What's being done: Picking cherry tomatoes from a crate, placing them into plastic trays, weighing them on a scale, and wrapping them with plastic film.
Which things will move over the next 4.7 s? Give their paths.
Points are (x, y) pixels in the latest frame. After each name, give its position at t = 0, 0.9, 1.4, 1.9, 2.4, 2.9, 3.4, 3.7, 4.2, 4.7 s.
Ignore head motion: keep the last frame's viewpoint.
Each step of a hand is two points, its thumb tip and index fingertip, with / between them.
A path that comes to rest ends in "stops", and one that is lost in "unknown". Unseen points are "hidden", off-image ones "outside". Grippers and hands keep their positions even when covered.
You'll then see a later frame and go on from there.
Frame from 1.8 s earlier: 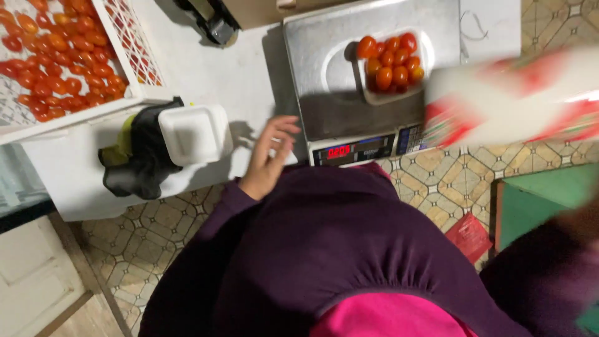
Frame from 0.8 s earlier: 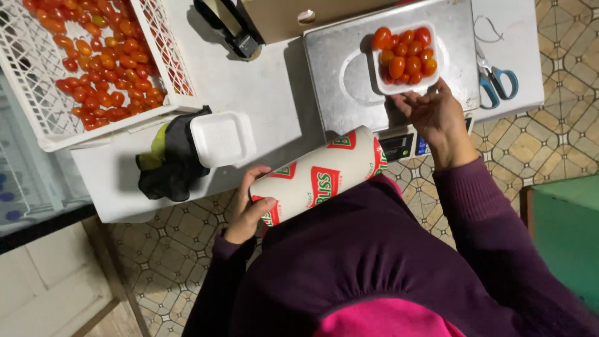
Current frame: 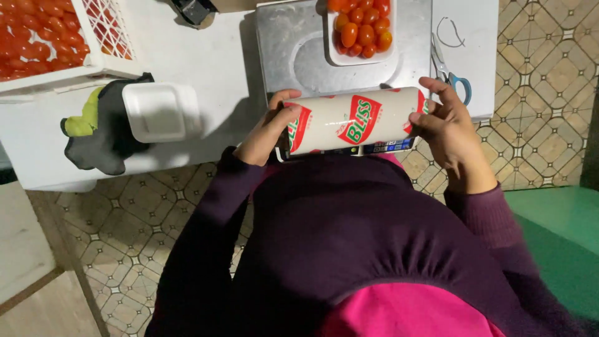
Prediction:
Bliss plastic film roll: (351, 121) (353, 112) (345, 114) (347, 118) (357, 119) (357, 118) (367, 131) (370, 134) (359, 131) (360, 133)
left hand: (299, 117)/(297, 97) (332, 145)/(330, 91) (343, 137)/(332, 99) (353, 107)/(341, 105) (352, 117)/(346, 93) (330, 100)/(331, 99) (338, 113)/(347, 119) (371, 150)/(369, 138) (391, 167)/(410, 152) (394, 172)/(413, 159)
right hand: (414, 117)/(423, 83) (410, 113)/(432, 83) (379, 98)/(381, 98) (388, 105)/(387, 109) (410, 101)/(402, 107) (412, 102)/(404, 109) (425, 114)/(418, 120) (424, 133)/(418, 138) (422, 141)/(417, 145) (400, 8)/outside

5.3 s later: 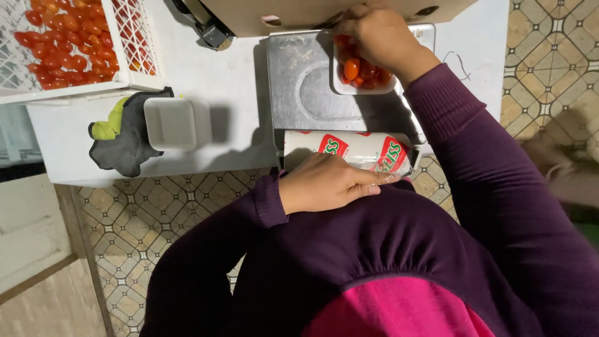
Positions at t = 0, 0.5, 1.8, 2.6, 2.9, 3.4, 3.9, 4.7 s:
white tray of cherry tomatoes: (364, 62) (364, 62) (363, 59) (365, 61) (364, 65) (359, 90) (357, 106) (348, 139)
large red-orange cherry tomato: (343, 38) (372, 28) (345, 39) (347, 38) (348, 43) (340, 67) (335, 93) hidden
left hand: (375, 188)/(398, 178) (373, 188)/(393, 176) (373, 187)/(393, 177) (375, 189)/(398, 179) (375, 191)/(397, 181) (386, 200)/(413, 185) (396, 169)/(423, 154) (378, 93)/(394, 85)
right hand: (357, 40)/(336, 30) (389, 28)/(379, 17) (401, 25)/(380, 15) (400, 27)/(388, 29) (405, 41)/(390, 40) (393, 60)/(382, 63) (389, 77)/(377, 80) (372, 96)/(373, 107)

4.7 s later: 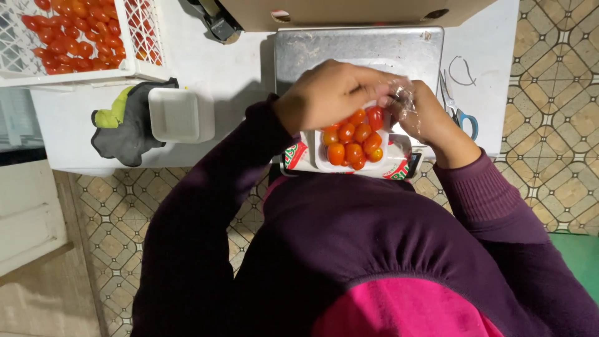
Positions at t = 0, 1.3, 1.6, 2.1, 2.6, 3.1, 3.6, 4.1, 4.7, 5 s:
Bliss plastic film roll: (348, 159) (349, 155) (350, 154) (347, 156) (348, 150) (349, 144) (349, 144) (363, 101) (355, 84) (355, 84)
white tray of cherry tomatoes: (352, 139) (351, 135) (351, 135) (357, 154) (357, 159) (363, 150) (363, 150) (359, 91) (385, 52) (371, 67)
large red-orange cherry tomato: hidden (324, 120) (324, 120) (335, 145) (332, 157) (344, 148) (340, 143) (326, 74) (354, 22) (337, 44)
left hand: (385, 92)/(401, 86) (362, 78)/(356, 93) (356, 79)/(338, 105) (367, 116)/(359, 128) (364, 132)/(370, 128) (340, 128)/(365, 120) (329, 121)/(333, 118) (318, 47)/(348, 54) outside/(369, 8) (335, 9)/(348, 31)
right hand: (378, 96)/(379, 107) (381, 75)/(381, 92) (389, 85)/(385, 97) (393, 132)/(386, 125) (398, 140)/(386, 149) (406, 123)/(397, 148) (415, 128)/(408, 124) (404, 76)/(395, 82) (373, 145)/(355, 137) (377, 93)/(352, 87)

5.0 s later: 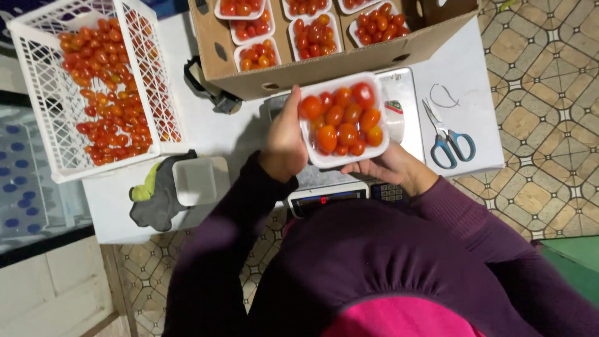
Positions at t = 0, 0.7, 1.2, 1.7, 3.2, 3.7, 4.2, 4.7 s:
white tray of cherry tomatoes: (343, 120) (347, 164) (353, 181) (350, 182) (343, 184) (340, 168) stops
blue-handled scissors: (446, 137) (446, 137) (446, 137) (446, 137) (441, 135) (454, 136) (406, 139) (385, 139)
large red-orange cherry tomato: (311, 108) (321, 154) (330, 175) (327, 171) (318, 169) (313, 153) (311, 156) (313, 151)
left hand: (302, 84)/(319, 94) (309, 132)/(315, 136) (324, 149)/(341, 159) (293, 173)/(307, 196) (323, 154)/(327, 157) (320, 135)/(323, 145) (322, 138)/(330, 149) (331, 128)/(339, 143)
right hand: (356, 138)/(335, 136) (416, 143)/(371, 144) (363, 139)/(352, 160) (357, 147)/(352, 165) (446, 155)/(457, 135) (453, 160)/(460, 128) (415, 149)/(405, 124) (395, 148)/(379, 125)

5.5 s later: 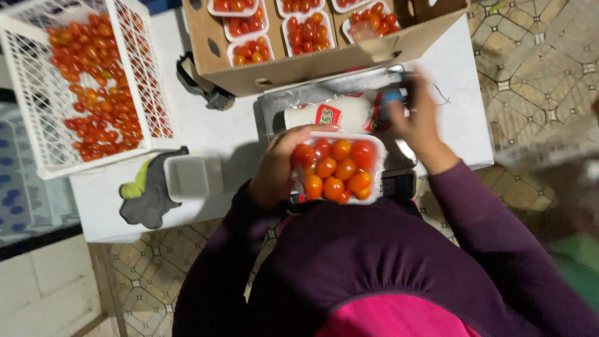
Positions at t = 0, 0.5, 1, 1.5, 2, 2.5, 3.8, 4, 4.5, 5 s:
white tray of cherry tomatoes: (338, 168) (342, 194) (340, 198) (346, 192) (353, 189) (358, 181) (353, 185) (352, 184) (343, 189) (353, 187)
blue-handled scissors: (388, 86) (416, 133) (352, 180) stops
large red-orange cherry tomato: (303, 156) (315, 194) (315, 199) (321, 189) (336, 177) (354, 167) (341, 168) (338, 167) (327, 174) (335, 176)
left hand: (316, 130)/(334, 128) (320, 171)/(342, 163) (318, 173)/(341, 166) (314, 168)/(331, 154) (322, 167)/(338, 170) (330, 194)/(326, 187) (311, 172)/(318, 171) (299, 169)/(307, 170) (289, 164)/(299, 168) (324, 160)/(336, 160)
right hand: (392, 103)/(409, 71) (420, 149)/(419, 134) (348, 162)/(351, 168) (376, 153)/(371, 156) (374, 149)/(368, 155) (381, 142)/(373, 150) (383, 149)/(373, 152) (381, 150)/(371, 153) (365, 148)/(349, 156) (369, 149)/(356, 157)

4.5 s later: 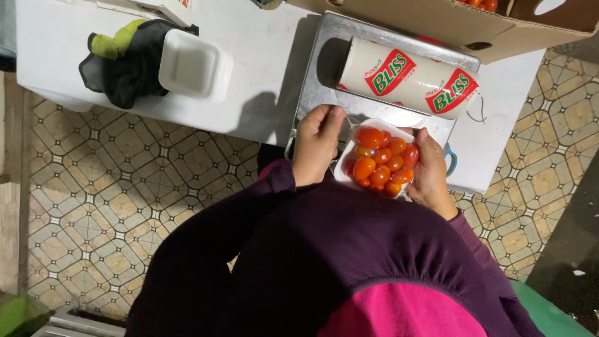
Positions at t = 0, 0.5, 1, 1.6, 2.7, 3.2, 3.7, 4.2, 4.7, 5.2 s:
white tray of cherry tomatoes: (378, 160) (378, 162) (377, 166) (362, 139) (351, 130) (357, 138) (363, 141) (356, 140) (364, 148) (363, 136)
large red-orange cherry tomato: (370, 138) (366, 143) (365, 153) (332, 127) (321, 124) (327, 135) (326, 129) (320, 130) (329, 133) (329, 123)
left hand: (338, 108)/(345, 117) (363, 121)/(373, 127) (380, 105)/(416, 123) (331, 98)/(356, 112) (314, 95)/(338, 99) (325, 105)/(350, 110) (328, 99)/(360, 106) (321, 99)/(348, 105) (335, 103)/(361, 112) (336, 89)/(361, 101)
right hand: (423, 129)/(397, 129) (420, 132)/(397, 134) (413, 120)/(386, 134) (424, 116)/(417, 116) (412, 131)/(402, 127) (411, 114)/(406, 123) (416, 99)/(405, 107) (403, 102)/(388, 114) (378, 135)/(369, 129) (420, 106)/(394, 89)

